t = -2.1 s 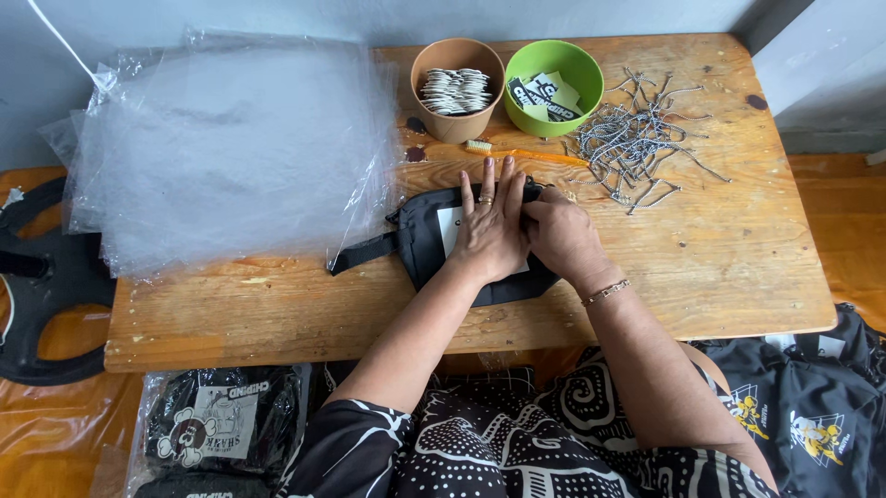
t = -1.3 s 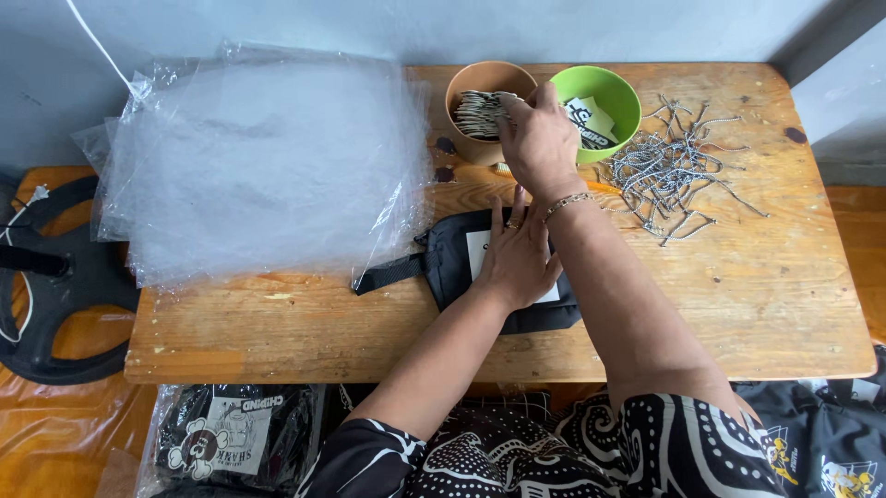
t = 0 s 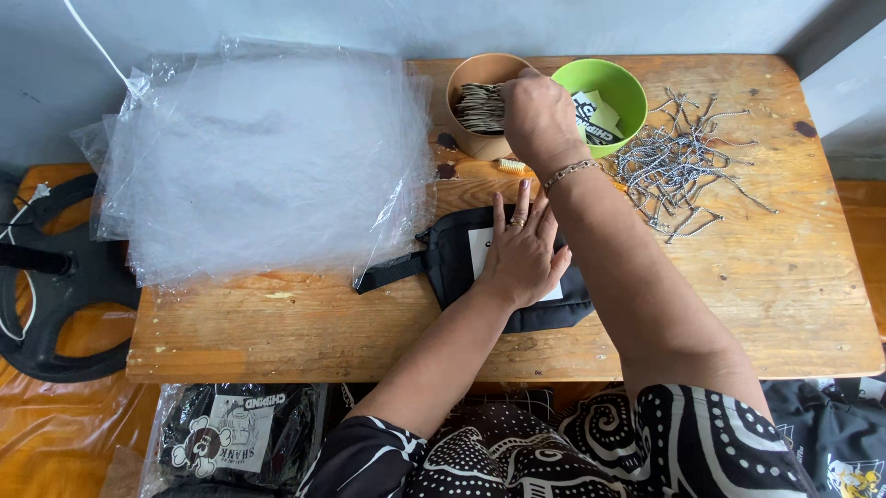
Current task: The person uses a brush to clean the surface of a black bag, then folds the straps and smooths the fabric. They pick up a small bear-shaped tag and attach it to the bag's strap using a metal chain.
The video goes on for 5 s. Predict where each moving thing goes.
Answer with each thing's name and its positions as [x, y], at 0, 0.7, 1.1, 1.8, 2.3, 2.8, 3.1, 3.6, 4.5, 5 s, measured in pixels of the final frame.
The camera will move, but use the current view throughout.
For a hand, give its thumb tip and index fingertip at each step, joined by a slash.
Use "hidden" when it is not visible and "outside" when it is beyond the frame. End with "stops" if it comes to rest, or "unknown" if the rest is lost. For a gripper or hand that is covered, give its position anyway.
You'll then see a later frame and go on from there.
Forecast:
skull-and-crossbones paper tag: hidden hidden [513, 102] [568, 207] [578, 209] [569, 241] [571, 247] [561, 250] stops
short metal ball chain: hidden hidden hidden hidden hidden hidden hidden [638, 193] [632, 201] [652, 250]
left hand: [567, 249]/[557, 197] [571, 247]/[555, 200] [566, 234]/[557, 195] [550, 219]/[548, 231] [547, 211]/[558, 223] [560, 230]/[553, 205] [557, 237]/[560, 209] [558, 234]/[559, 227] stops
right hand: [521, 107]/[510, 107] [520, 99]/[511, 98] [558, 78]/[545, 72] [593, 215]/[600, 185] [596, 209]/[604, 202] [590, 236]/[592, 231] [582, 245]/[594, 220] [646, 195]/[645, 183] [635, 203]/[645, 204] [650, 216]/[659, 200]

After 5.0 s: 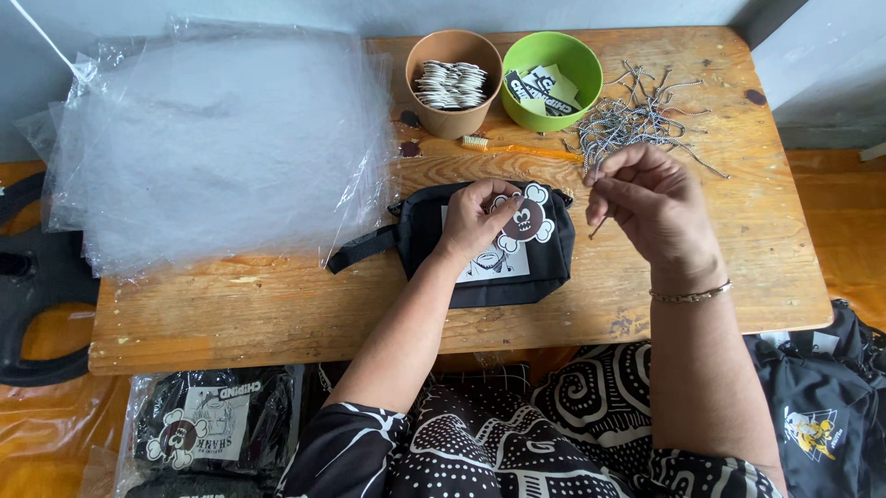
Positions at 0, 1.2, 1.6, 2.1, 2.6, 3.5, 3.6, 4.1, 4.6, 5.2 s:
short metal ball chain: [601, 214] [526, 195] [521, 194] [526, 195] [530, 193] [519, 197] [519, 195] stops
right hand: [598, 182]/[605, 165] [533, 200]/[529, 192] [527, 200]/[529, 195] [529, 203]/[532, 202] [539, 198]/[539, 194] [519, 202]/[524, 197] [518, 202]/[522, 197] [521, 202]/[526, 195] [518, 204]/[523, 195] [522, 200]/[527, 187]

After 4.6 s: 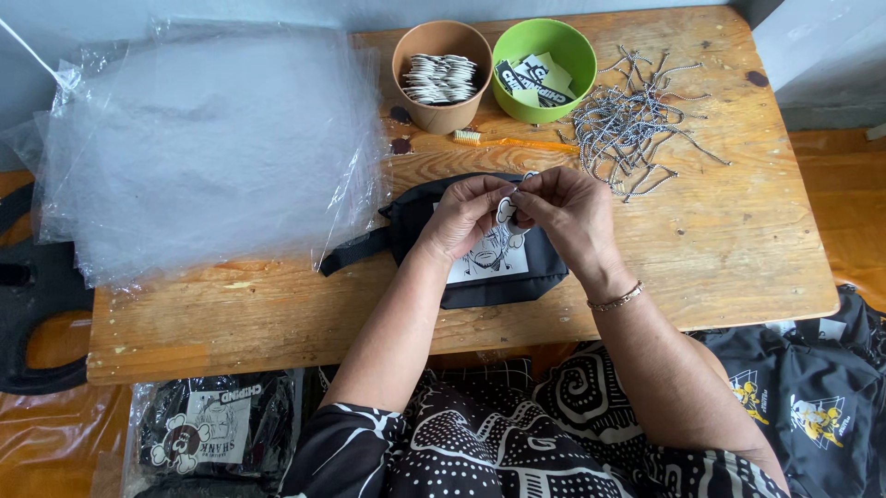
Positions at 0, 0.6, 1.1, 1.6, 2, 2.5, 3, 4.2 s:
right hand: [511, 200]/[515, 190] [514, 195]/[519, 182] [515, 192]/[519, 187] [528, 190]/[529, 177] [530, 192]/[529, 186] [528, 197]/[531, 180] [528, 200]/[538, 184] [522, 202]/[522, 191]

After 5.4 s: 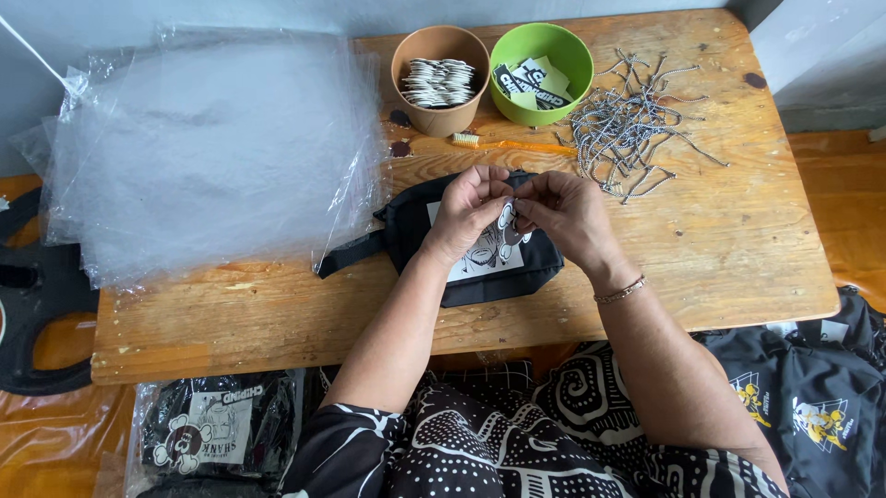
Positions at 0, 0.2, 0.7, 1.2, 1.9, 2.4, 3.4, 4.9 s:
left hand: [514, 200]/[508, 173] [510, 198]/[501, 171] [517, 194]/[502, 167] [517, 200]/[515, 181] [512, 202]/[516, 187] [517, 190]/[518, 184] [494, 177]/[507, 155] [508, 188]/[509, 180]
right hand: [513, 209]/[513, 199] [514, 209]/[513, 200] [517, 206]/[515, 202] [527, 229]/[520, 208] [555, 203]/[548, 190] [533, 191]/[529, 182] [501, 200]/[495, 199] [519, 200]/[517, 216]

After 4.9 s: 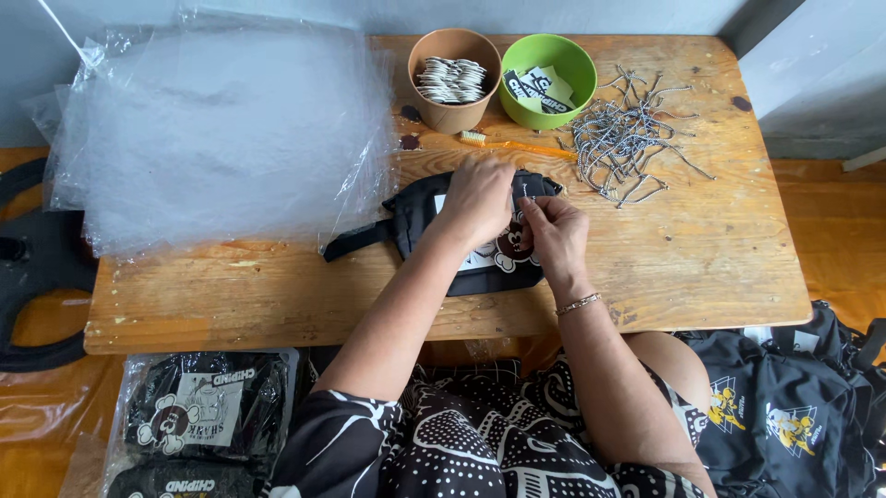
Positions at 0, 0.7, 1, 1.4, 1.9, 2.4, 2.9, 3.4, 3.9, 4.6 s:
left hand: [513, 187]/[515, 180] [545, 172]/[539, 181] [534, 173]/[523, 179] [546, 172]/[540, 177] [530, 194]/[533, 195] [528, 188]/[529, 186] [514, 184]/[516, 187] [514, 181]/[518, 181] [510, 185]/[510, 181] [505, 185]/[512, 192]
right hand: [523, 199]/[519, 215] [520, 213]/[522, 225] [521, 213]/[523, 224] [520, 213]/[522, 225] [517, 216]/[518, 227] [520, 217]/[519, 228] [517, 217]/[516, 226] [517, 215]/[515, 226] [515, 215]/[515, 226] [522, 210]/[516, 222]

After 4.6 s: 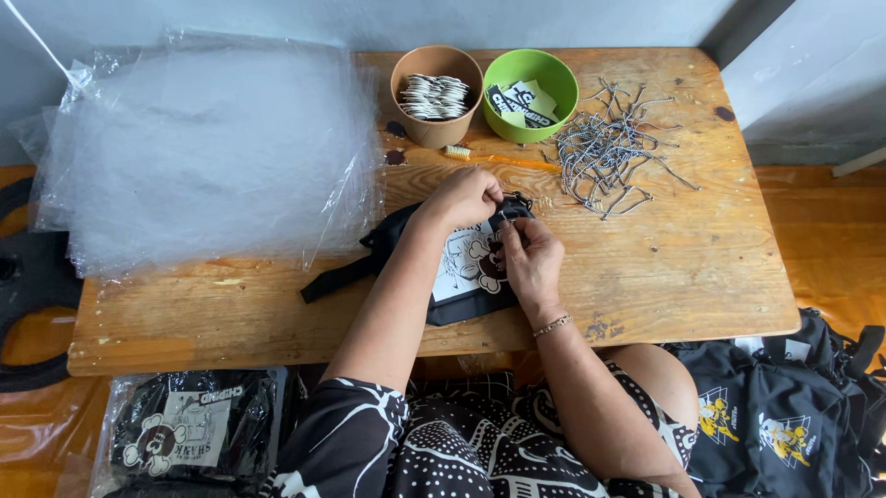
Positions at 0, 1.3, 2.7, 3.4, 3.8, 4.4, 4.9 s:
skull-and-crossbones paper tag: [498, 263] [515, 246] stops
short metal ball chain: [501, 214] [524, 195] [514, 195] stops
left hand: [490, 199]/[497, 206] [514, 191]/[508, 190] [503, 191]/[501, 196] [505, 190]/[506, 196] [510, 195]/[510, 196] [510, 197]/[510, 190] [508, 199]/[511, 197]
right hand: [506, 224]/[500, 236] [531, 200]/[529, 192] [523, 197]/[520, 197] [515, 200]/[512, 196] [517, 199]/[513, 195] [514, 204]/[509, 195] [517, 206]/[511, 198]

